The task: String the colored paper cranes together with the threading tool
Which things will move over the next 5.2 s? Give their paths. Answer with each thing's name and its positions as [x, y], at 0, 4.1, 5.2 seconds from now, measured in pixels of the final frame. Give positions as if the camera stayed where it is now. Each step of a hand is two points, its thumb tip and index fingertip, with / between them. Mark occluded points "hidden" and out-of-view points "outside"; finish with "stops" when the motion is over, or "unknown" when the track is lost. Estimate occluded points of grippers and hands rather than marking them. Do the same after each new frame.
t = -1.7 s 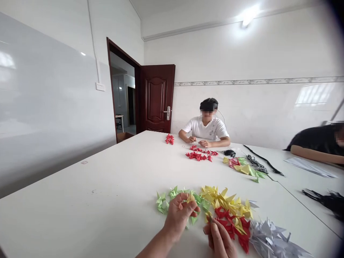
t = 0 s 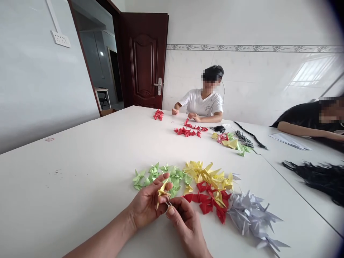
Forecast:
black thread snips: [170, 204] hidden [185, 203]
yellow paper crane: [162, 191] [167, 212] [167, 211]
left hand: [163, 182]/[167, 175] [174, 207]/[179, 186] [174, 207]/[179, 187]

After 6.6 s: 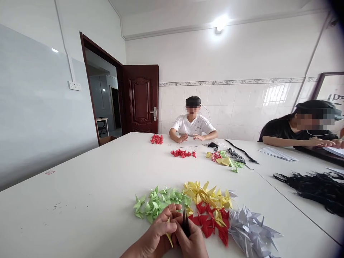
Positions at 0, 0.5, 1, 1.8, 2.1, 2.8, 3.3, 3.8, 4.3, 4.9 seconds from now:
black thread snips: [185, 224] [185, 223] [187, 223] [192, 220] stops
yellow paper crane: [169, 234] [169, 233] [170, 232] [177, 223] [176, 224] stops
right hand: [172, 220]/[172, 230] [172, 220]/[172, 230] [175, 218]/[174, 229] [179, 212]/[177, 218] [178, 213]/[177, 220] [178, 214]/[175, 221] [177, 213]/[175, 222] [177, 214]/[175, 223] [177, 214]/[174, 222] [177, 214]/[176, 225]

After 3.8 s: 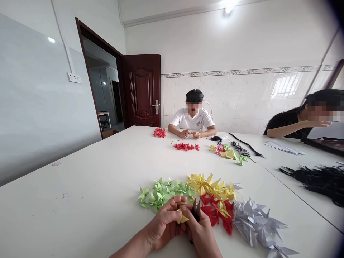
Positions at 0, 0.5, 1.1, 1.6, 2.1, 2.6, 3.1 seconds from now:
black thread snips: [196, 211] [196, 211] [196, 210] [200, 211] [195, 225] [183, 214] [182, 212]
yellow paper crane: [182, 216] [183, 217] [183, 216] [183, 213] [183, 207] [177, 201] [176, 202]
left hand: [183, 215]/[186, 201] [183, 214]/[186, 201] [183, 214]/[187, 202] [177, 197]/[186, 201] [182, 208]/[180, 194] [173, 201]/[175, 189] [173, 201]/[176, 191]
right hand: [182, 205]/[180, 213] [182, 205]/[179, 212] [182, 205]/[181, 215] [187, 203]/[184, 208] [198, 203]/[191, 202] [181, 213]/[178, 212] [181, 211]/[176, 217]

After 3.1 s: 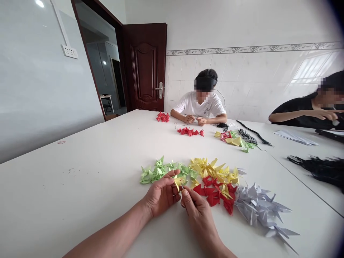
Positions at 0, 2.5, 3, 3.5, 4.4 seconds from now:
black thread snips: [183, 191] hidden hidden [249, 226] [208, 199]
left hand: [175, 181]/[179, 171] [185, 196]/[183, 188] [185, 193]/[183, 186] [185, 196]/[187, 187] [188, 198]/[188, 187]

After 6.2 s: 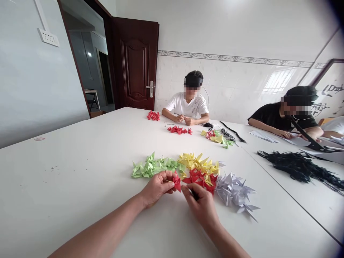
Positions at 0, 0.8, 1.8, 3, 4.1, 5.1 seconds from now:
black thread snips: [193, 193] [216, 183] [218, 186] [229, 175] [204, 171] [230, 173]
red paper crane: [176, 182] [185, 191] [185, 191] hidden hidden hidden
bunch of red paper cranes: [201, 181] [201, 181] [201, 181] [197, 184] [195, 185] [193, 203]
left hand: [176, 184]/[177, 179] [178, 189]/[180, 186] [180, 196]/[185, 192] [183, 181]/[190, 174] [180, 180]/[190, 175] [181, 178]/[188, 177]
right hand: [184, 186]/[186, 195] [212, 182]/[208, 176] [215, 187]/[211, 189] [220, 174]/[221, 183] [205, 174]/[198, 173] [221, 172]/[219, 174]

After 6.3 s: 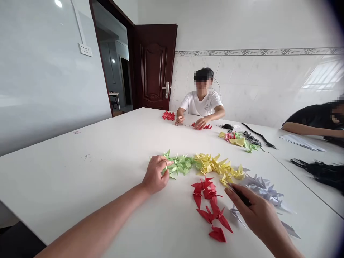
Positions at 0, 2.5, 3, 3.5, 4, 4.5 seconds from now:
black thread snips: [240, 195] hidden hidden [200, 228] [197, 222] [200, 225]
green paper crane: [167, 169] [180, 179] [185, 189] [186, 190] [186, 192] [185, 193]
left hand: [166, 170]/[174, 164] [180, 182]/[181, 171] [184, 191]/[187, 187] [186, 189]/[187, 190] [185, 190]/[187, 192] [184, 192]/[188, 189]

